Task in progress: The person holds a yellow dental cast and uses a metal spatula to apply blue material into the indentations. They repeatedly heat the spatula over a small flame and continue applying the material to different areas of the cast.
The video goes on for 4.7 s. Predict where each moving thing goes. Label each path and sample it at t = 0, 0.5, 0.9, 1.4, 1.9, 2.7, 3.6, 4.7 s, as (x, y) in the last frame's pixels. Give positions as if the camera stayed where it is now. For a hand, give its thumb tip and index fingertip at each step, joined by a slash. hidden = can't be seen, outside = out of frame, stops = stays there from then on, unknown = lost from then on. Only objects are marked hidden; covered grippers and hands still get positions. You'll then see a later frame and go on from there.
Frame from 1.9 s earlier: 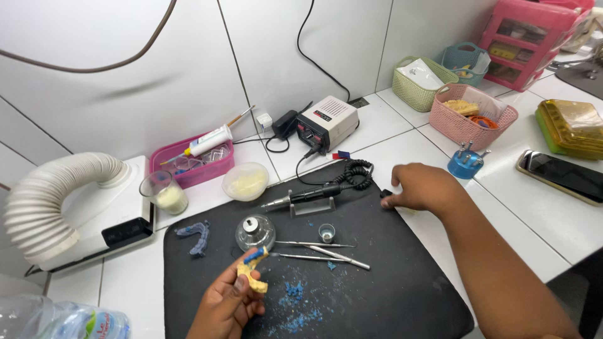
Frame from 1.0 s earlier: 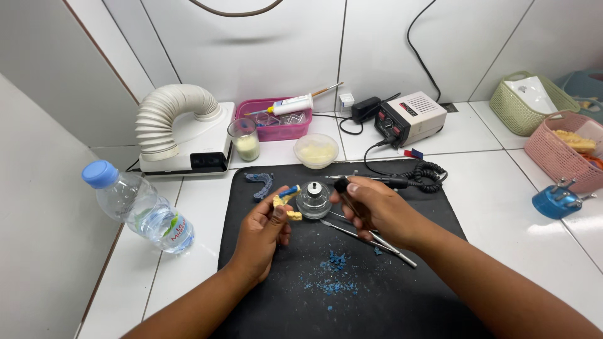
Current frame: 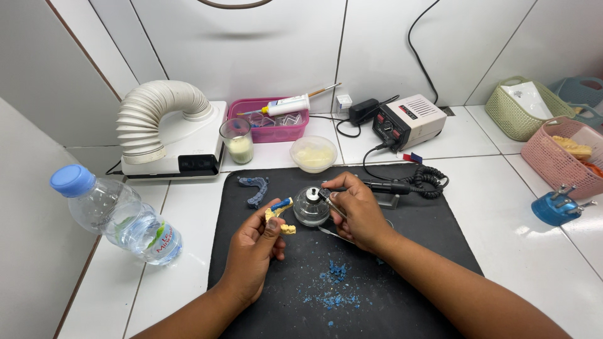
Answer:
yellow dental cast with blue wax: (279, 215) (279, 214) (277, 213) (272, 211) (269, 211) (270, 212) (277, 216) (266, 208)
clear lighter with black top: (334, 204) (331, 203) (334, 202) hidden hidden (443, 242) stops
double-ended metal wax spatula: (368, 236) (368, 236) (368, 236) (368, 236) (368, 236) hidden (373, 241) (409, 228)
round glass spirit lamp: (311, 207) (311, 207) (311, 207) (311, 207) (311, 207) (325, 211) (330, 213) (330, 213)
left hand: (278, 218)/(281, 203) (278, 217)/(281, 202) (276, 216)/(278, 201) (268, 214)/(277, 206) (263, 216)/(274, 203) (265, 214)/(277, 205) (275, 225)/(279, 201) (260, 214)/(268, 192)
right hand: (334, 195)/(325, 188) (333, 195)/(324, 190) (334, 195)/(325, 188) (403, 199)/(399, 189) (355, 233)/(357, 204) (321, 239)/(333, 193) (391, 251)/(390, 244) (400, 227)/(399, 225)

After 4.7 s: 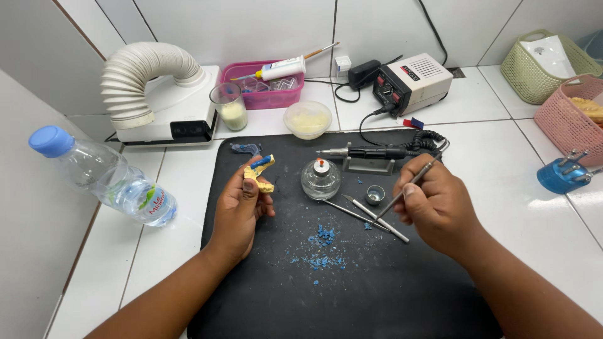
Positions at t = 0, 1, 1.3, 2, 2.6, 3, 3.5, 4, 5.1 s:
yellow dental cast with blue wax: (258, 173) (276, 188) (278, 189) (285, 197) (282, 193) (282, 194) (287, 198) stops
double-ended metal wax spatula: (405, 191) (396, 181) (384, 169) (374, 168) (406, 162) (410, 189) (415, 173) (401, 173) (385, 167)
left hand: (250, 178)/(261, 158) (266, 194)/(281, 169) (273, 196)/(281, 171) (284, 206)/(287, 185) (281, 203)/(285, 183) (281, 203)/(285, 181) (284, 207)/(289, 184) stops
right hand: (393, 190)/(393, 188) (391, 189)/(396, 182) (378, 174)/(382, 170) (368, 170)/(371, 166) (397, 172)/(390, 161) (410, 185)/(407, 174) (400, 175)/(395, 166) (379, 169)/(384, 166) (361, 165)/(365, 162)

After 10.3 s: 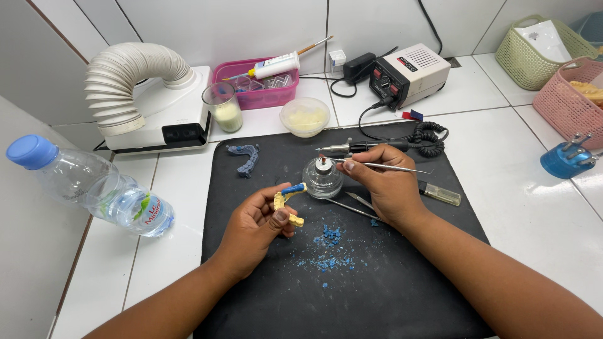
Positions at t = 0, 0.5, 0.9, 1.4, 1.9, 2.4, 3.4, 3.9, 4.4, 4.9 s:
yellow dental cast with blue wax: (286, 203) (287, 203) (286, 203) (287, 203) (287, 202) (287, 202) (277, 193) stops
double-ended metal wax spatula: (379, 166) (380, 166) (380, 165) (380, 166) (381, 166) (382, 165) (380, 165) (378, 164) (379, 164) (400, 168)
left hand: (287, 208)/(291, 188) (287, 207)/(291, 188) (287, 208)/(291, 187) (287, 208)/(291, 187) (288, 208)/(291, 188) (287, 209)/(291, 187) (273, 199)/(279, 182) stops
right hand: (352, 164)/(355, 160) (352, 163)/(355, 160) (354, 163)/(356, 159) (353, 162)/(357, 160) (353, 162)/(358, 159) (354, 162)/(358, 159) (351, 162)/(354, 159) (347, 163)/(348, 158) (345, 163)/(347, 158) (365, 179)/(370, 178)

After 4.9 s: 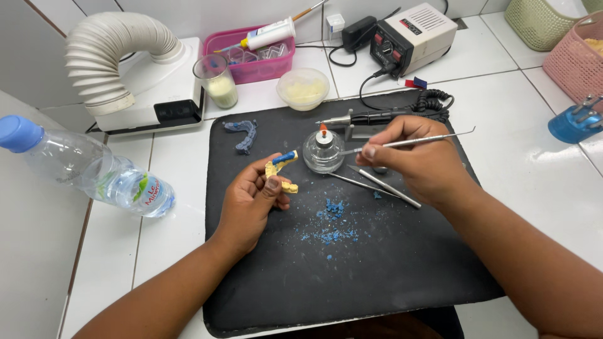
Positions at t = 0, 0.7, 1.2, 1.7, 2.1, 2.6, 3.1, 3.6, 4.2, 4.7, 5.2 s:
yellow dental cast with blue wax: (279, 170) (284, 175) (285, 175) (285, 174) (284, 176) (289, 178) (291, 181) (291, 182) (306, 211) (312, 216) (316, 219)
double-ended metal wax spatula: (407, 142) (394, 204) (394, 206) (409, 154) (381, 137) (379, 136) (378, 134) (377, 132) (403, 193) (408, 200) (408, 197)
left hand: (276, 177)/(281, 159) (283, 181)/(286, 161) (285, 182)/(287, 161) (283, 180)/(287, 160) (283, 182)/(286, 159) (289, 187)/(291, 163) (291, 189)/(293, 165) (294, 190)/(294, 167) (299, 219)/(312, 198) (309, 224)/(319, 202) (313, 228)/(321, 203)
right hand: (370, 155)/(376, 153) (360, 209)/(366, 207) (361, 211)/(365, 209) (365, 157)/(372, 156) (347, 135)/(352, 132) (342, 135)/(347, 132) (339, 133)/(346, 132) (340, 130)/(346, 129) (354, 193)/(359, 188) (353, 203)/(360, 197) (353, 199)/(360, 194)

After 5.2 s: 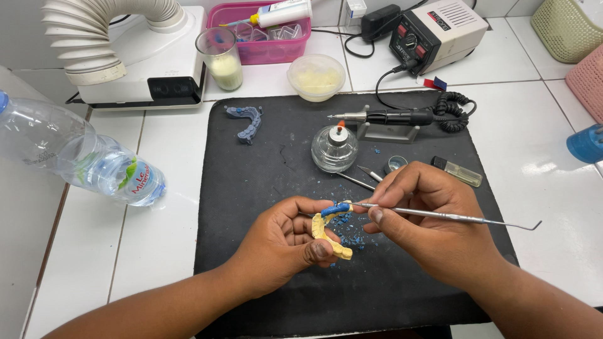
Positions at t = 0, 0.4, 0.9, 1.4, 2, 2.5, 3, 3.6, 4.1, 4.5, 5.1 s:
yellow dental cast with blue wax: (328, 228) (328, 228) (327, 223) (324, 221) (321, 214) (321, 214) (322, 214) (328, 220) (331, 229) (331, 235) (332, 235)
double-ended metal wax spatula: (441, 216) (442, 214) (437, 151) (395, 106) (407, 112) (404, 111) (401, 112) (437, 221) (436, 239) (427, 250) (429, 254)
left hand: (326, 241)/(332, 209) (327, 241)/(333, 209) (325, 234)/(327, 205) (322, 232)/(325, 205) (322, 226)/(322, 199) (321, 229)/(321, 198) (320, 228)/(323, 196) (330, 251)/(323, 204) (334, 261)/(326, 217) (334, 255)/(325, 226) (335, 258)/(324, 223)
right hand: (374, 211)/(383, 207) (375, 210)/(384, 205) (374, 150)/(384, 147) (349, 118)/(358, 118) (358, 119)/(367, 118) (355, 119)/(365, 117) (352, 121)/(362, 118) (371, 214)/(378, 206) (374, 239)/(384, 227) (377, 254)/(381, 248) (370, 261)/(373, 255)

